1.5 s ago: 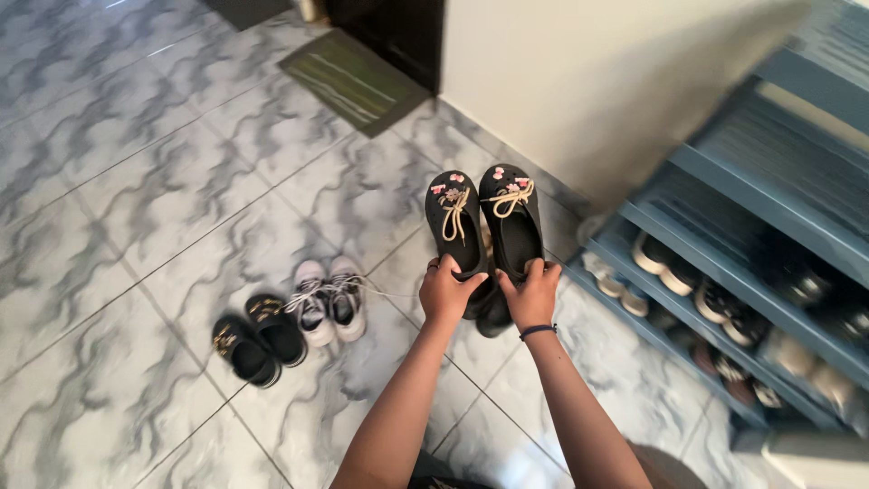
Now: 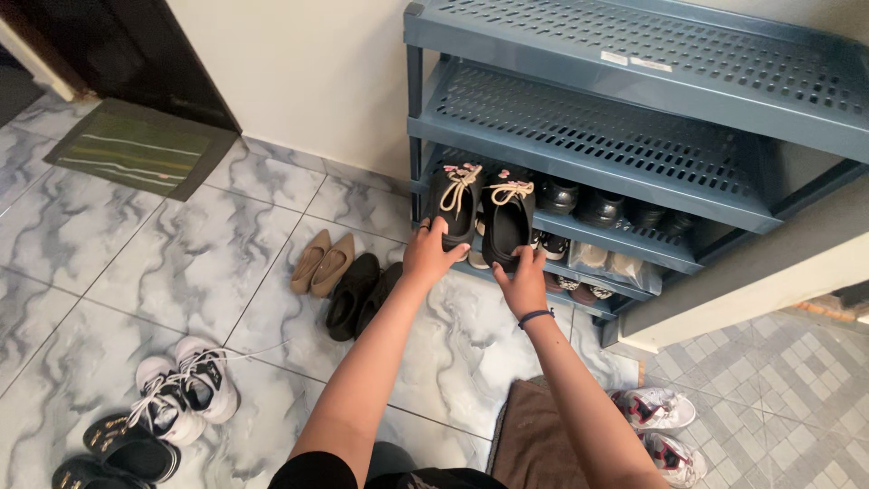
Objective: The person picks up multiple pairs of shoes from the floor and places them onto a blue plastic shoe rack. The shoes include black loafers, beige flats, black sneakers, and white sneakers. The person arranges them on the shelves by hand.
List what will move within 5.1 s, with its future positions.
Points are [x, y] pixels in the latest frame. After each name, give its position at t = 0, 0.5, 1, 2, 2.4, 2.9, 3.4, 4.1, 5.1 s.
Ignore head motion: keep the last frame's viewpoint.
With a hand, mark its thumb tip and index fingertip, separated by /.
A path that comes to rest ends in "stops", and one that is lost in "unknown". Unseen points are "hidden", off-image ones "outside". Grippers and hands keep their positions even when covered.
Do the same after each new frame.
black shoe with cream laces and pink charms: [455, 204] [454, 178] [452, 172] stops
black shoe with cream laces and pink charms: [508, 217] [503, 194] [494, 187] [494, 179] stops
left hand: [467, 246]/[443, 231] [458, 232]/[453, 209] [450, 214]/[449, 192] [454, 194]/[459, 185] [456, 193]/[463, 183] [457, 225]/[450, 192] [438, 258]/[435, 253] [371, 302]/[362, 300] [206, 387]/[198, 387]
right hand: [495, 265]/[517, 253] [499, 241]/[517, 224] [492, 228]/[509, 209] [496, 209]/[515, 190] [495, 211]/[511, 194] [492, 228]/[511, 210] [481, 269]/[489, 253] [411, 294]/[416, 273] [251, 351]/[245, 326]

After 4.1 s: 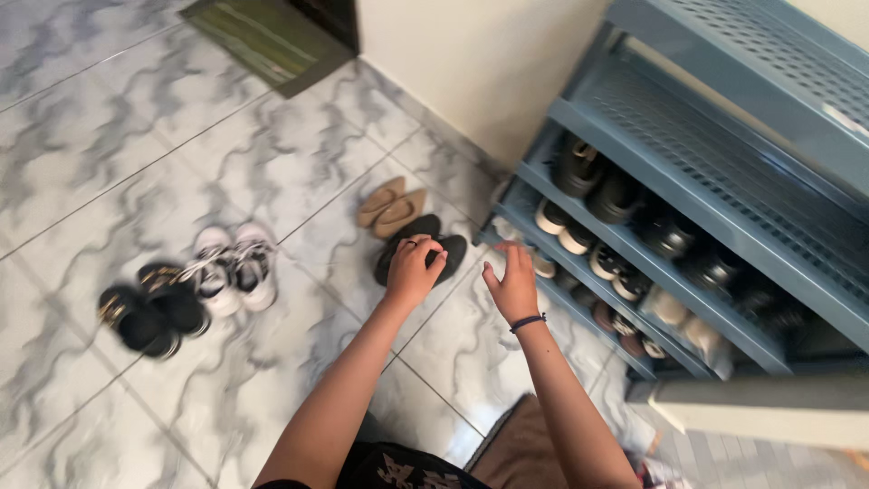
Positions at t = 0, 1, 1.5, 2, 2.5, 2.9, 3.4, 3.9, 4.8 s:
left hand: [445, 256]/[437, 250] [272, 264]/[264, 261] [185, 288]/[170, 281] [165, 308]/[143, 298] [192, 340]/[171, 327] [201, 364]/[184, 345] [184, 361]/[177, 354] [167, 341]/[147, 336] [176, 342]/[155, 337]
right hand: [486, 266]/[499, 248] [324, 251]/[328, 226] [236, 264]/[229, 236] [218, 277]/[212, 260] [235, 327]/[230, 316] [246, 355]/[245, 345] [236, 351]/[242, 343] [234, 352]/[237, 344] [214, 312]/[215, 298]

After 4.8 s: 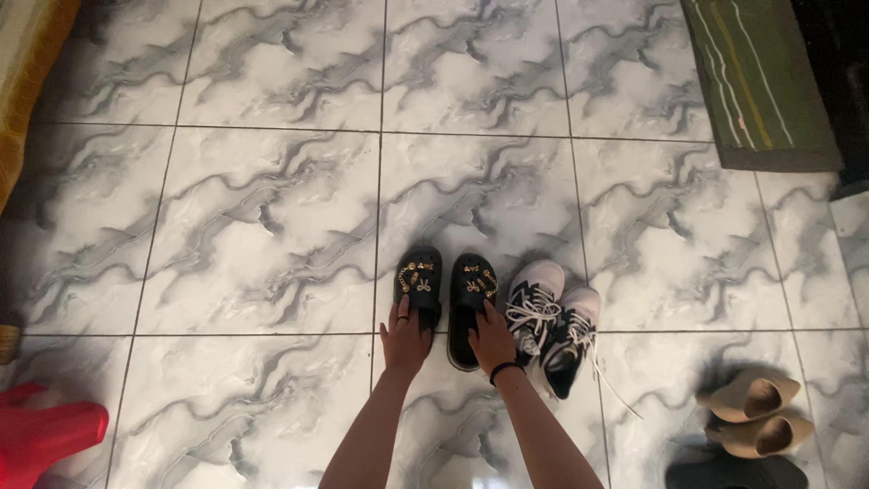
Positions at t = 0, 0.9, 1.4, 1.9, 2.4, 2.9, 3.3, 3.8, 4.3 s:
black clog with gold charms: [417, 299] [492, 310] [598, 336] [743, 423] outside outside outside outside outside
black clog with gold charms: [471, 307] [557, 332] [691, 391] outside outside outside outside outside outside
left hand: [427, 333]/[415, 309] [500, 346]/[488, 317] [608, 380]/[600, 342] [758, 479]/[756, 432] outside outside outside outside outside
right hand: [471, 330]/[479, 313] [541, 355]/[561, 327] [642, 418]/[688, 383] outside outside outside outside outside outside

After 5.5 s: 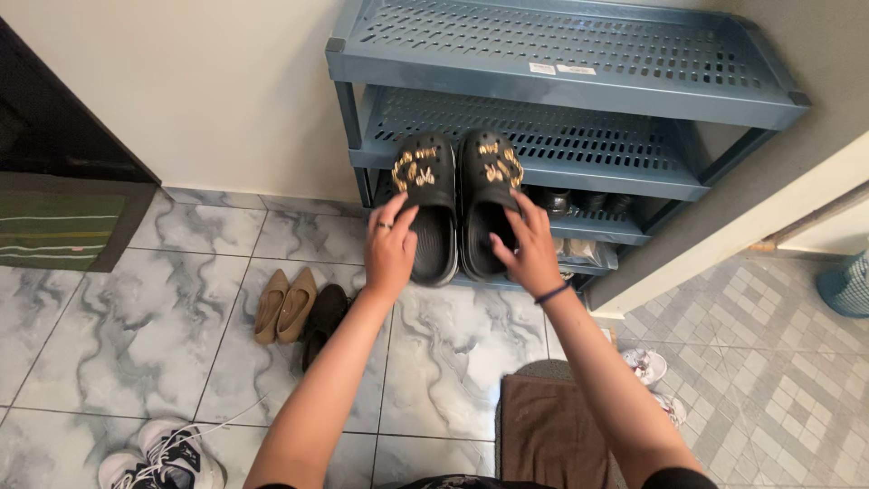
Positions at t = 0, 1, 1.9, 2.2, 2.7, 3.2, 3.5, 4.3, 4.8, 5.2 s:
black clog with gold charms: [425, 205] [413, 140] [400, 124] [399, 121] [395, 115] [394, 115] [395, 115] [394, 108] [396, 109] [398, 114]
black clog with gold charms: [490, 202] [468, 141] [455, 127] [451, 124] [445, 122] [440, 124] [436, 122] [438, 119] [449, 120] [453, 118]
left hand: [408, 229]/[414, 208] [433, 196]/[403, 122] [415, 180]/[401, 153] [407, 170]/[398, 145] [399, 151]/[394, 128] [400, 142]/[394, 119] [397, 146]/[393, 117] [395, 163]/[392, 119] [387, 143]/[394, 112] [388, 145]/[397, 112]
right hand: [493, 237]/[505, 208] [466, 150]/[493, 118] [442, 173]/[470, 152] [438, 164]/[468, 146] [435, 158]/[462, 131] [442, 151]/[462, 120] [438, 148]/[456, 121] [442, 154]/[450, 120] [445, 155]/[461, 129] [454, 140]/[469, 118]

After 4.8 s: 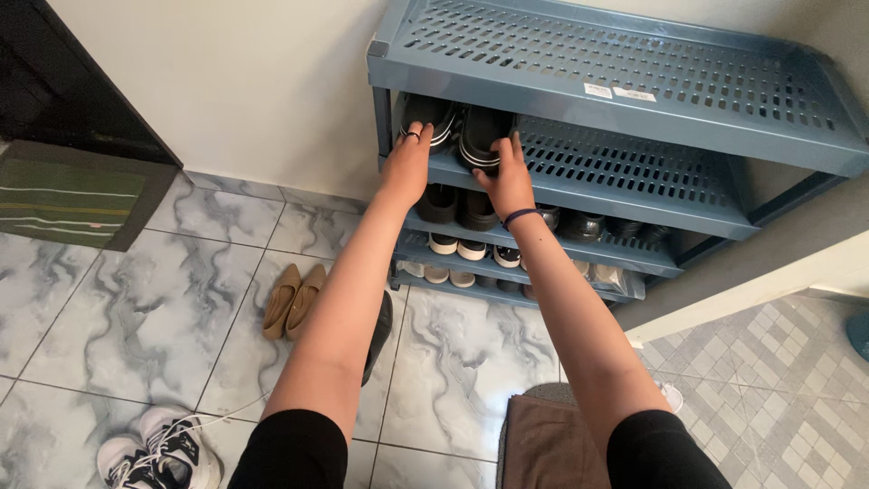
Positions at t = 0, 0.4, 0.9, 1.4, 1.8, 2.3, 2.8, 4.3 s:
black clog with gold charms: [485, 139] [488, 135] [484, 133] [486, 134] [487, 136] [485, 132] [490, 114] [490, 114]
left hand: [417, 155]/[428, 124] [418, 157]/[431, 124] [428, 154]/[447, 130] [435, 150]/[450, 130] [441, 152]/[453, 128] [418, 172]/[437, 142] [375, 236]/[373, 221] [274, 352]/[263, 342]
right hand: [476, 172]/[496, 147] [486, 157]/[504, 136] [480, 156]/[499, 136] [483, 158]/[503, 140] [485, 161]/[505, 140] [481, 156]/[507, 116] [445, 221]/[454, 188] [345, 327]/[338, 285]

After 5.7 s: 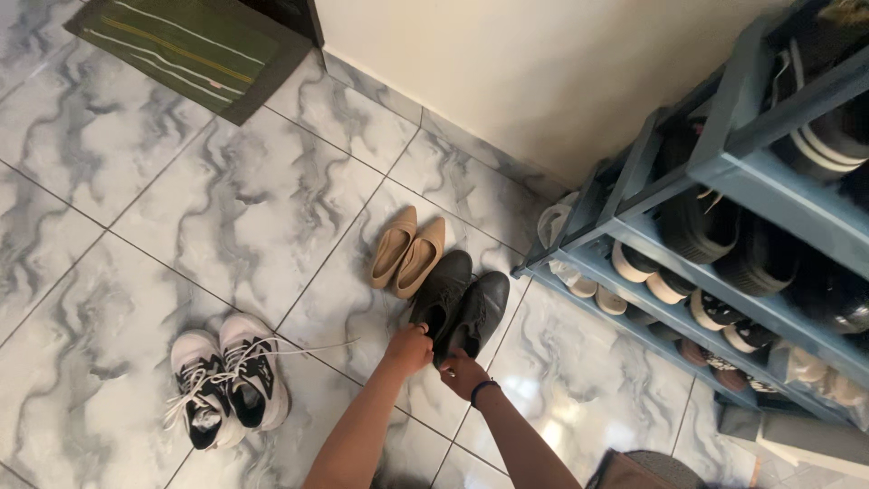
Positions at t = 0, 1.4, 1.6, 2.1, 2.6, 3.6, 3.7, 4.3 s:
black lace-up shoe: [439, 299] [445, 323] [451, 343] [478, 357] [564, 361] [835, 388] [857, 388] outside
black lace-up shoe: [477, 319] [486, 349] [495, 371] [543, 388] [623, 399] outside outside outside
left hand: [428, 355]/[425, 352] [451, 348]/[456, 344] [458, 355]/[469, 339] [486, 383]/[493, 356] [580, 409]/[598, 381] outside outside [857, 472]/outside
right hand: [442, 375]/[442, 370] [488, 386]/[500, 359] [504, 388]/[518, 356] [559, 426]/[565, 390] [657, 469]/[678, 421] outside outside outside

